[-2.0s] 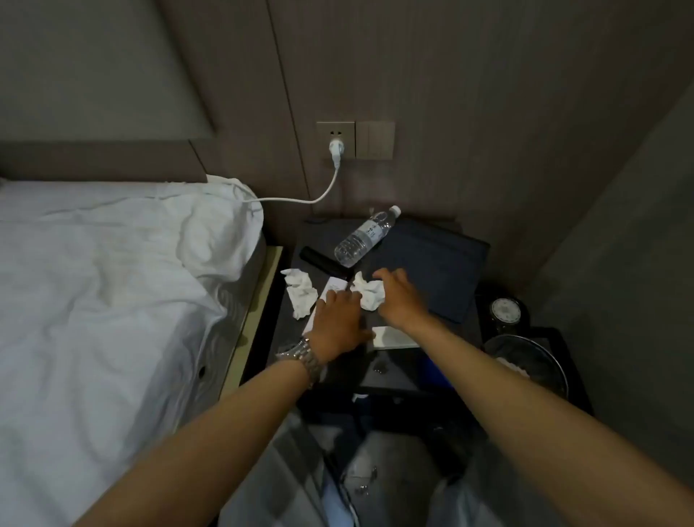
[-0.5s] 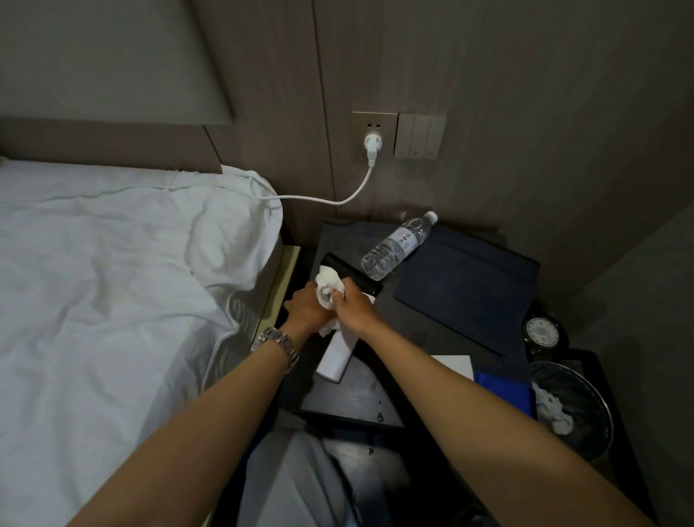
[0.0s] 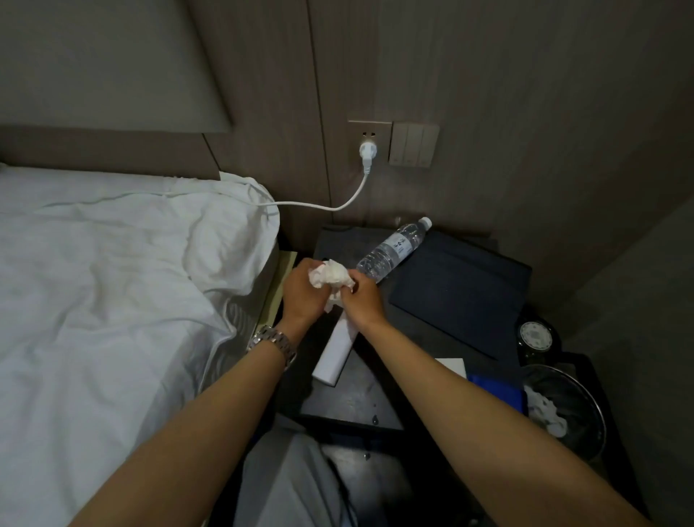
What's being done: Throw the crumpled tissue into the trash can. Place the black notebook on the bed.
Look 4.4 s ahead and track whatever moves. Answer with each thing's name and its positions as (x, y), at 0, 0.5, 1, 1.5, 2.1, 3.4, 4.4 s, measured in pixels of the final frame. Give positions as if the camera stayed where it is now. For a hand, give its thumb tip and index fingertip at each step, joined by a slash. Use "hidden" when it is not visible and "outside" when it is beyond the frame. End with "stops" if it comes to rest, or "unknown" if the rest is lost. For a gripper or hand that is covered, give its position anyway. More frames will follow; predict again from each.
crumpled white tissue: (331, 275) (522, 299) (643, 405) (600, 415) hidden hidden hidden
crumpled white tissue: (329, 285) (521, 311) (642, 407) (591, 412) hidden hidden hidden
black notebook: (461, 291) (461, 291) (461, 291) (461, 291) (461, 291) (473, 294) (478, 269)
left hand: (332, 280)/(326, 273) (504, 317)/(500, 294) (632, 417)/(622, 403) (610, 430)/(581, 403) (605, 345)/(606, 352) (441, 270)/(406, 264) (428, 236)/(397, 229)
right hand: (345, 289)/(337, 274) (520, 309)/(526, 310) (655, 430)/(626, 427) (603, 427)/(602, 417) (599, 353)/(578, 350) (527, 297)/(515, 297) (567, 253)/(586, 265)

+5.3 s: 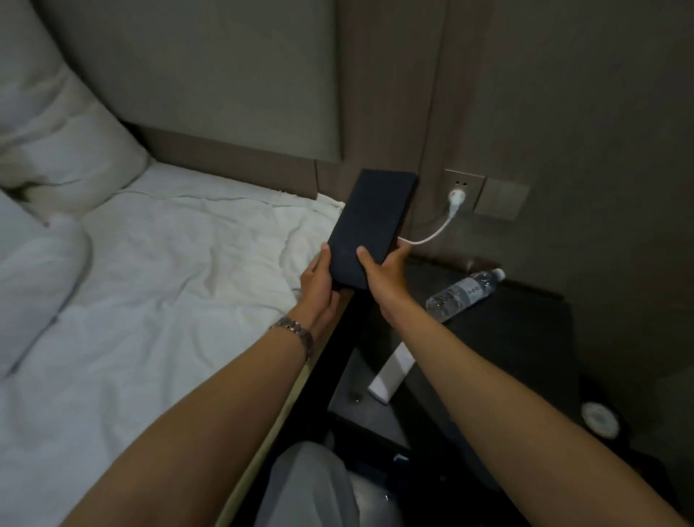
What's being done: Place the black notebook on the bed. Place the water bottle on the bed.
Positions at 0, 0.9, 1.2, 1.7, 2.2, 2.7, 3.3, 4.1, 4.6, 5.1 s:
black notebook: (371, 226) (299, 218) stops
clear plastic water bottle: (463, 294) (463, 294) (463, 294) (463, 294) (467, 290) (471, 296) (454, 278) (310, 236) (260, 228) (259, 233)
left hand: (329, 247)/(343, 248) (281, 234)/(273, 237) (281, 232)/(268, 233) (380, 242)/(382, 237) (466, 294)/(451, 282) (481, 311)/(459, 305) (466, 290)/(448, 287) (316, 236)/(307, 243) (254, 226)/(252, 240) (282, 220)/(271, 215)
right hand: (362, 249)/(387, 240) (309, 243)/(326, 228) (306, 241)/(323, 227) (387, 247)/(382, 251) (468, 288)/(481, 286) (473, 295)/(466, 299) (471, 275)/(466, 280) (325, 245)/(324, 239) (269, 251)/(269, 238) (294, 254)/(288, 247)

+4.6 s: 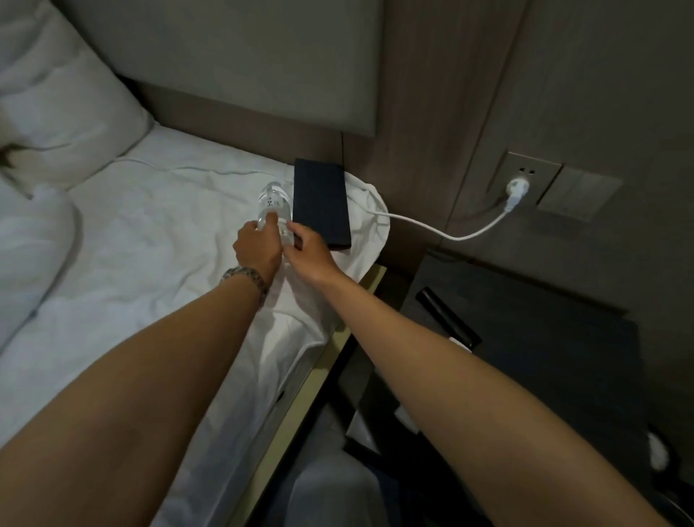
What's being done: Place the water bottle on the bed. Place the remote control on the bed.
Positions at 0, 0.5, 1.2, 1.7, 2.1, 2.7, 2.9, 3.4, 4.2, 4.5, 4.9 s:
white remote control: (418, 404) (418, 404) (418, 404) (430, 384) (430, 383) (410, 325) (383, 302) (290, 239) (246, 245) stops
black remote control: (448, 318) (448, 318) (448, 318) (450, 318) (446, 315) (442, 275) (406, 276) (320, 247) (294, 232) (292, 225) (281, 213)
left hand: (269, 213)/(266, 228) (304, 208)/(290, 200) (451, 329)/(436, 330) (458, 386)/(439, 338) (455, 378)/(439, 343) (427, 302)/(419, 308) (384, 272)/(395, 288) (278, 210)/(286, 227) (233, 225)/(243, 236) (246, 222)/(246, 224) (272, 205)/(269, 195)
right hand: (287, 246)/(286, 228) (316, 250)/(309, 241) (464, 342)/(457, 333) (456, 333)/(468, 325) (443, 328)/(459, 320) (452, 283)/(441, 297) (419, 281)/(409, 293) (332, 253)/(323, 267) (291, 233)/(297, 247) (291, 225)/(303, 230) (281, 217)/(290, 228)

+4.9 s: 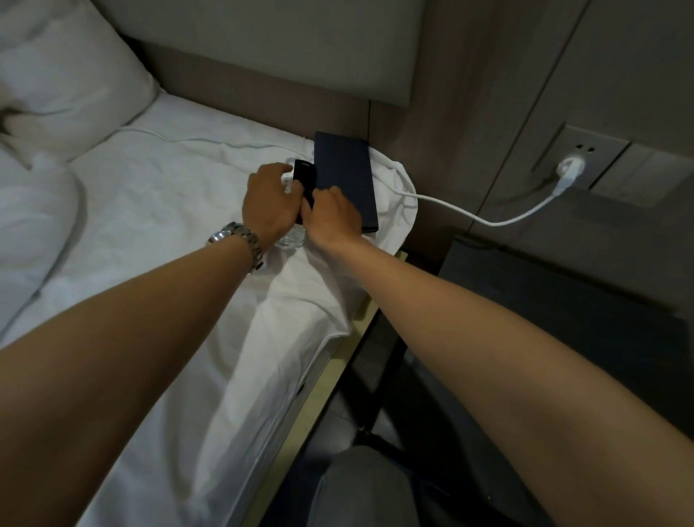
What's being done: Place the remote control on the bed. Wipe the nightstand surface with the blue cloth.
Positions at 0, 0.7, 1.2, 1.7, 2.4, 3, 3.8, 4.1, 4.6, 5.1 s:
small white box: (554, 460) (554, 460) (554, 460) (554, 460) (589, 474) (543, 411) (341, 267) (286, 266) (276, 271) (265, 276)
blue cloth: outside outside outside outside outside outside (544, 429) (502, 412) (468, 385) (475, 392)
left hand: (295, 180)/(290, 169) (316, 189)/(311, 181) (383, 215)/(378, 205) (558, 351)/(554, 357) (574, 491)/(586, 450) (552, 433)/(539, 392) (369, 286)/(323, 267) (294, 289)/(269, 268) (267, 284)/(265, 267) (399, 300)/(395, 288)
right hand: (305, 194)/(313, 207) (327, 209)/(328, 188) (392, 235)/(391, 231) (569, 385)/(570, 384) outside/(658, 510) outside/(648, 514) (540, 392)/(531, 378) (498, 379)/(492, 367) (469, 353)/(463, 346) (476, 353)/(464, 350)

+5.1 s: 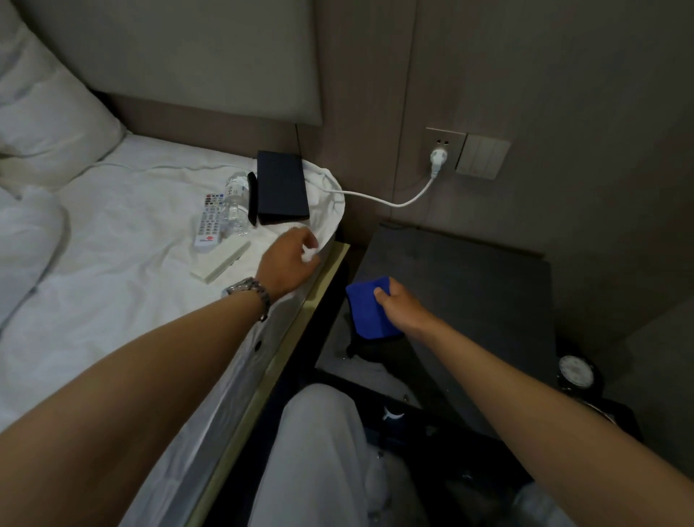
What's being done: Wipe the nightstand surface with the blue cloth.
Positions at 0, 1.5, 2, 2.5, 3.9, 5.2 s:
blue cloth: (373, 309) (525, 412) (507, 413) (509, 398) (502, 254) (461, 360)
left hand: (318, 255)/(314, 247) (483, 374)/(477, 376) (454, 377)/(462, 377) (488, 391)/(487, 361) (489, 261)/(486, 243) (448, 366)/(445, 335)
right hand: (376, 286)/(371, 288) (539, 425)/(535, 406) (553, 419)/(553, 409) (522, 399)/(543, 376) (497, 264)/(518, 252) (455, 369)/(478, 347)

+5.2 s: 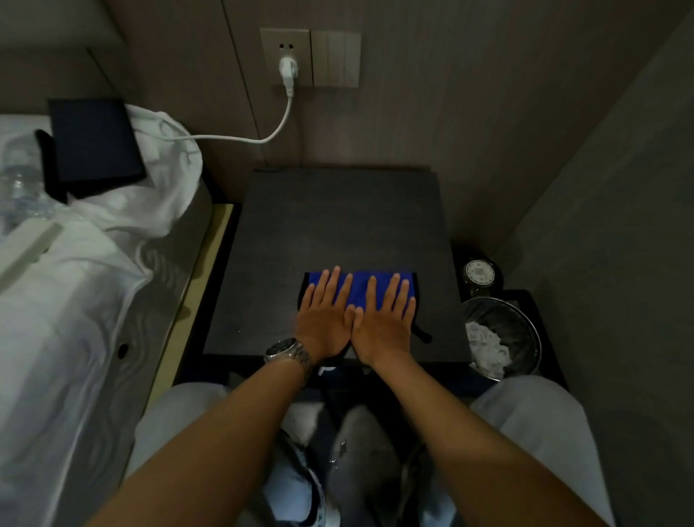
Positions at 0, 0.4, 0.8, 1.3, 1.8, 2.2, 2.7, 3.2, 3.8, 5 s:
blue cloth: (359, 293) (348, 325) (294, 333) (257, 307) (278, 240) (287, 193) (295, 175) (317, 189) (336, 235) (316, 273)
left hand: (353, 304)/(345, 272) (339, 341)/(332, 301) (285, 343)/(277, 307) (243, 314)/(228, 282) (264, 240)/(247, 216) (275, 196)/(261, 175) (286, 169)/(273, 166) (314, 190)/(302, 172) (332, 237)/(318, 214) (325, 265)/(316, 256)
right hand: (360, 304)/(379, 275) (346, 336)/(369, 304) (289, 346)/(312, 312) (244, 328)/(267, 289) (265, 262)/(289, 225) (277, 210)/(296, 182) (284, 176)/(299, 162) (316, 197)/(333, 178) (334, 250)/(354, 220) (301, 270)/(330, 265)

